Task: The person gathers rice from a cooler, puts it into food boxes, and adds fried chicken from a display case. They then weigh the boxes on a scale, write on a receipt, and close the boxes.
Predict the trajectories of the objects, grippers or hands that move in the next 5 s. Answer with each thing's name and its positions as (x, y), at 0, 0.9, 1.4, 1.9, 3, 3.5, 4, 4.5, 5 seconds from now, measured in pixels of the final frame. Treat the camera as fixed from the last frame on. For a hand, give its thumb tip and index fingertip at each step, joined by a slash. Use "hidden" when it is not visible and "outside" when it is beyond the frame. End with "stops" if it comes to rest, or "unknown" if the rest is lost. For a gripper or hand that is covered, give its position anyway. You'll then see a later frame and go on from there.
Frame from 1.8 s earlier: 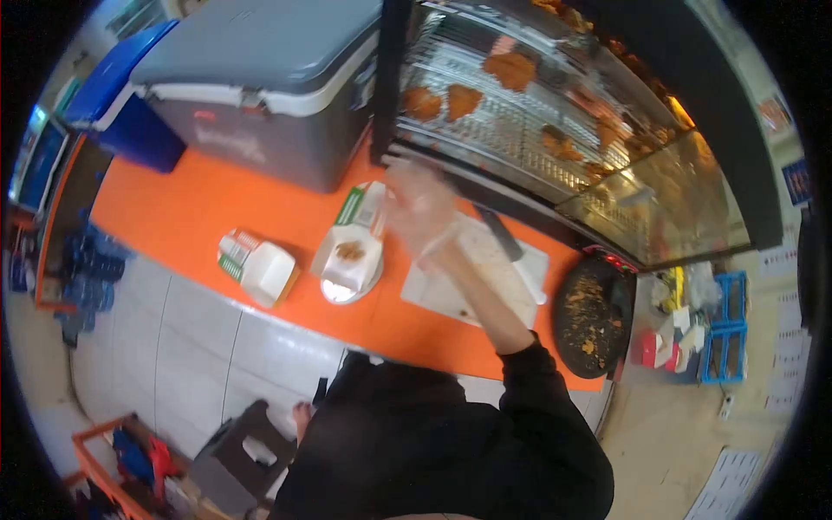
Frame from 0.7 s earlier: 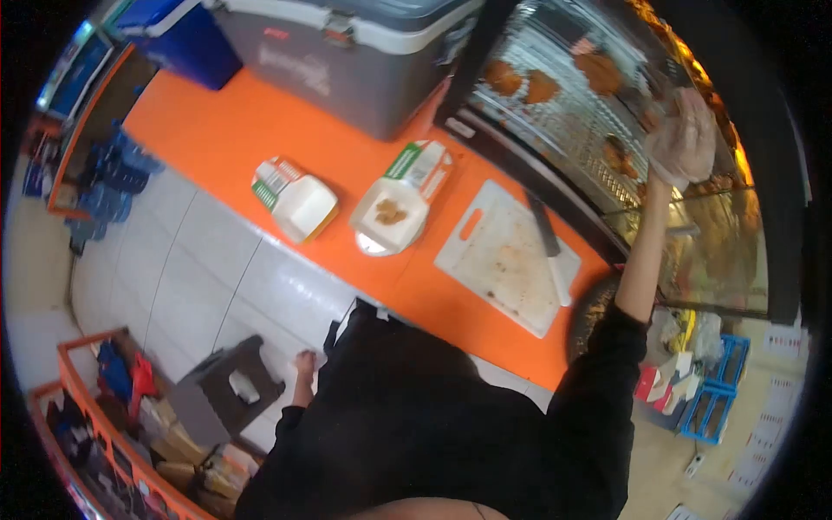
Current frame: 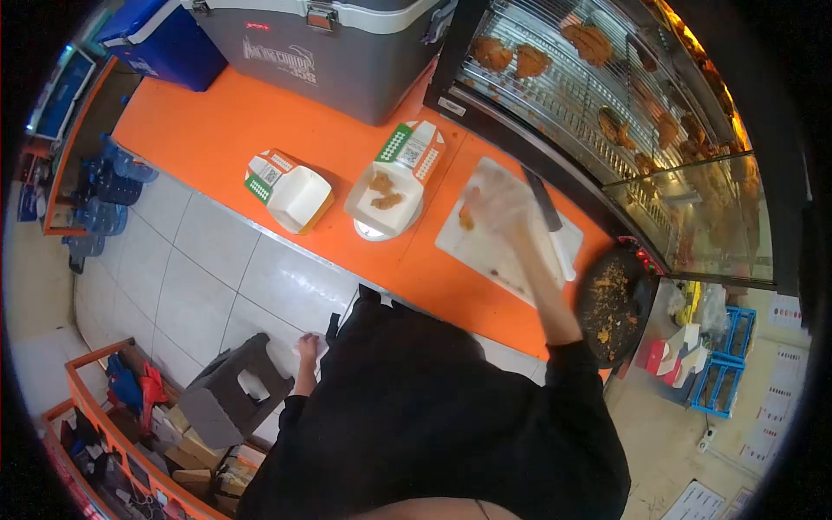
left hand: (317, 334)/(312, 330) (317, 331)/(314, 328) (317, 307)/(312, 302) (321, 326)/(320, 321) (318, 326)/(316, 325) (322, 310)/(318, 306) (323, 328)/(320, 325) (316, 319)/(312, 315) (318, 320)/(315, 317)
right hand: (473, 193)/(481, 180) (701, 103)/(722, 105) (713, 84)/(722, 93) (706, 66)/(715, 69) (683, 65)/(692, 72) (694, 63)/(703, 66) (595, 80)/(601, 74) (626, 80)/(634, 71) (688, 64)/(692, 57)

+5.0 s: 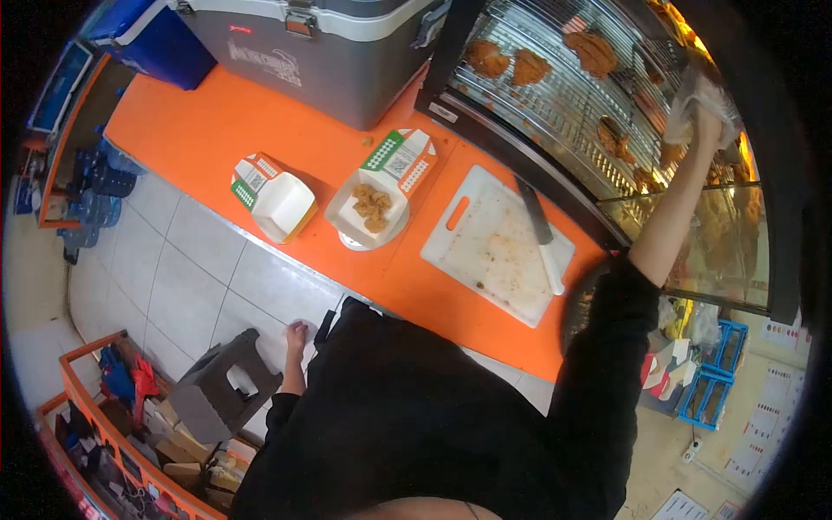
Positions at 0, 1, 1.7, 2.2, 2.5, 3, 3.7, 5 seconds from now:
green and orange paper food box: (378, 191) (378, 191) (378, 191) (378, 191) (378, 191) (378, 191) (378, 191) (354, 191)
white paper receipt: hidden hidden (309, 337) (311, 331) (311, 336) (304, 331) (301, 341) (222, 250)
fried chicken piece: hidden hidden hidden (704, 66) (661, 84) (360, 225) (360, 225) hidden
left hand: (305, 323)/(302, 320) (307, 328)/(306, 325) (311, 332)/(308, 330) (312, 326)/(308, 324) (314, 329)/(312, 328) (304, 329)/(300, 326) (302, 339)/(294, 332) (246, 234)/(249, 244)
right hand: (699, 82)/(703, 75) (715, 89)/(718, 73) (706, 93)/(704, 69) (700, 95)/(703, 77) (658, 119)/(674, 108) (374, 206)/(370, 193) (387, 258)/(396, 252) (367, 220)/(368, 223)

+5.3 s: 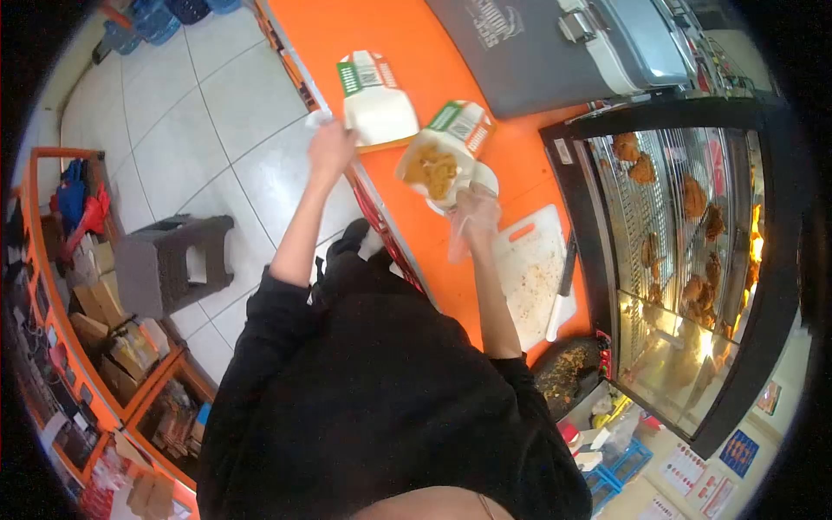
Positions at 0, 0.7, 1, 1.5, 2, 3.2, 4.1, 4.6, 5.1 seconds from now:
green and orange paper food box: (443, 153) (439, 100) stops
green and orange paper food box: (376, 101) (402, 126) (489, 180) (493, 171) stops
white paper receipt: (317, 122) (322, 154) (438, 159) (409, 148) (374, 186) (386, 194) (394, 191) (395, 188) (401, 181)
fried chicken piece: hidden (477, 141) (535, 212) (476, 165) stops
left hand: (352, 133)/(341, 134) (357, 169)/(347, 167) (451, 181)/(447, 173) (427, 167)/(423, 162) (384, 200)/(384, 191) (395, 204)/(391, 198) (408, 203)/(401, 197) (410, 201)/(403, 195) (417, 196)/(408, 191)
right hand: (457, 190)/(454, 195) (486, 143)/(501, 134) (548, 211)/(550, 200) (606, 235)/(612, 230) (733, 298)/(730, 310) (746, 286)/(739, 286) (750, 254)/(746, 250) stops

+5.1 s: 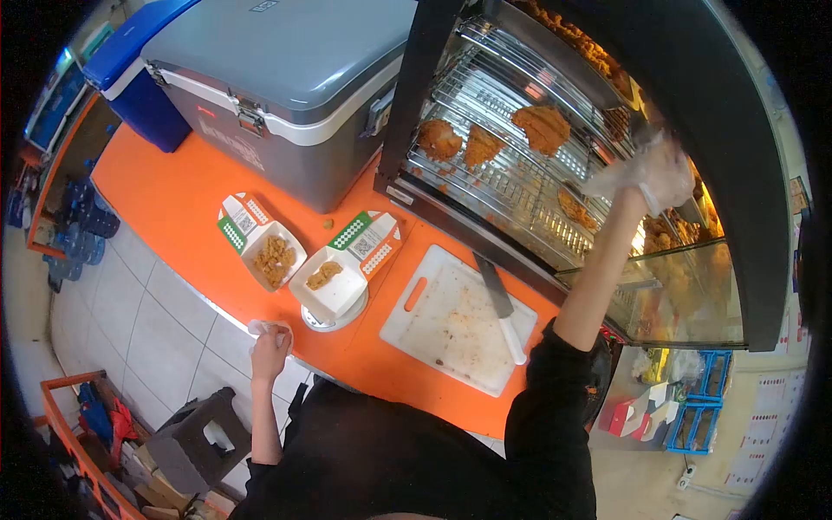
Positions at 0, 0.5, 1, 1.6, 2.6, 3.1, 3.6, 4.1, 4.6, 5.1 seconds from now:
white paper receipt: (270, 331) (262, 337) (265, 333) (259, 335) (259, 343) (244, 341) (234, 362) (231, 366) (233, 371) (240, 363)
handful of fried chicken bits: hidden (650, 129) (652, 115) (655, 147) (331, 285) (331, 285) (331, 285) (331, 285) (331, 285) hidden
left hand: (288, 336)/(284, 334) (276, 340)/(273, 337) (280, 337)/(277, 334) (272, 339)/(270, 336) (269, 349)/(266, 344) (260, 349)/(255, 337) (246, 366)/(241, 356) (242, 371)/(238, 361) (243, 371)/(241, 362) (253, 367)/(251, 357)
right hand: (651, 122)/(651, 119) (658, 135)/(657, 139) (639, 132)/(651, 129) (643, 154)/(662, 152) (639, 156)/(643, 153) (392, 256)/(400, 244) (670, 161)/(677, 159) (657, 145)/(665, 141) (633, 134)/(644, 129) (331, 291)/(341, 269)

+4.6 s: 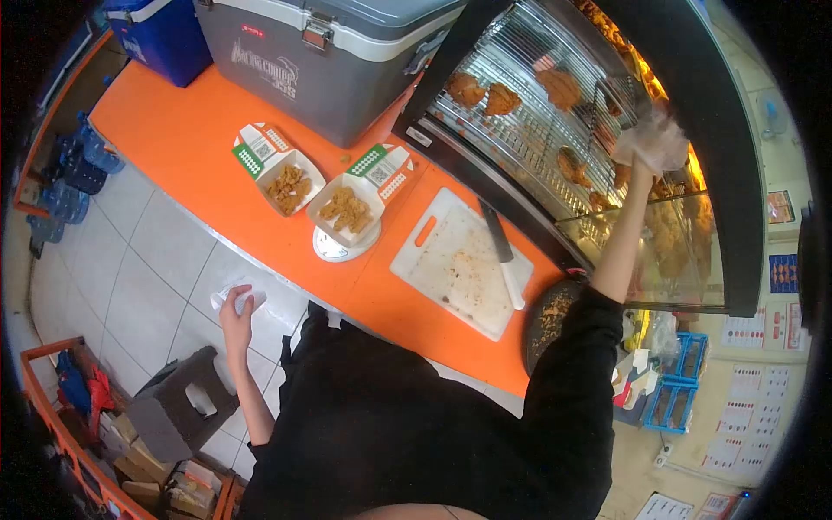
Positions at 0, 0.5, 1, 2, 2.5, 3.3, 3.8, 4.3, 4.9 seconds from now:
green and orange paper food box: (279, 170) (279, 170) (279, 170) (279, 170) (273, 178) (593, 366) (598, 368) stops
green and orange paper food box: (359, 196) (359, 196) (359, 196) (359, 196) (405, 240) (620, 422) (618, 388) (617, 372) (617, 372)
white paper receipt: (238, 299) (248, 289) (254, 286) (225, 221) (232, 205) (586, 365) (593, 368) (662, 393) (675, 382)
sliding glass display case door: (657, 253) (657, 253) (645, 250) (498, 121) (498, 121) hidden hidden hidden hidden
left hand: (250, 298)/(247, 289) (262, 292)/(260, 282) (265, 288)/(264, 279) (239, 219)/(238, 220) (253, 207)/(245, 200) (587, 371)/(583, 364) (592, 375)/(589, 370) (658, 400)/(667, 383) (674, 393)/(683, 376)
right hand: (634, 101)/(642, 99) (361, 205)/(373, 186) (635, 241)/(641, 242) (448, 144)/(468, 152) (421, 290)/(423, 285) (610, 439)/(607, 436) (615, 401)/(614, 397) (646, 393)/(642, 389) (676, 377)/(677, 374)

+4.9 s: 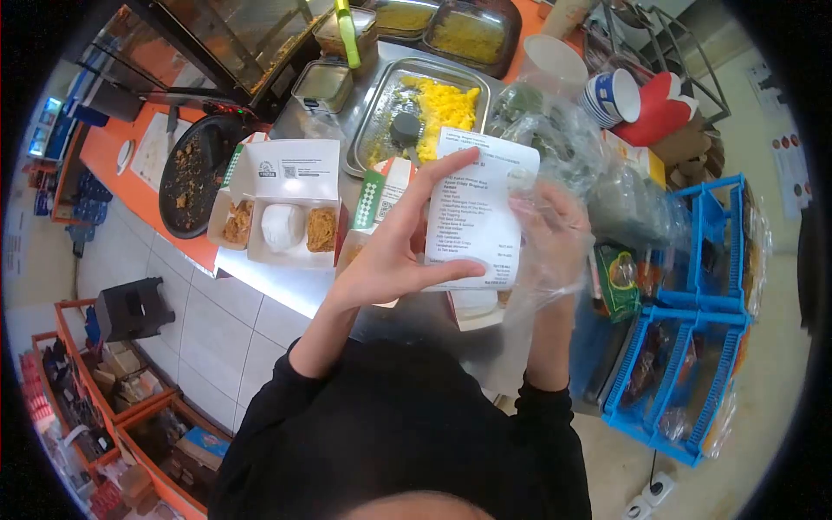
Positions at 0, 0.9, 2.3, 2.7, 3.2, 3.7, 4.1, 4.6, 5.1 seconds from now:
white paper receipt: (477, 211) (501, 179) (491, 368) stops
black pen: hidden hidden (542, 240) (595, 330) (532, 359) (516, 366) (517, 378) (512, 391) (525, 377)
left hand: (480, 270)/(471, 152) (518, 300)/(499, 197) (492, 381)/(474, 349) (504, 388)/(475, 357) stops
right hand: (511, 199)/(516, 186) (568, 260)/(606, 242) (553, 245)/(554, 235) (595, 339)/(592, 324) (517, 358)/(521, 351) (498, 365)/(499, 362) (497, 377)/(498, 373) (495, 386)/(497, 383) (505, 373)/(511, 370)

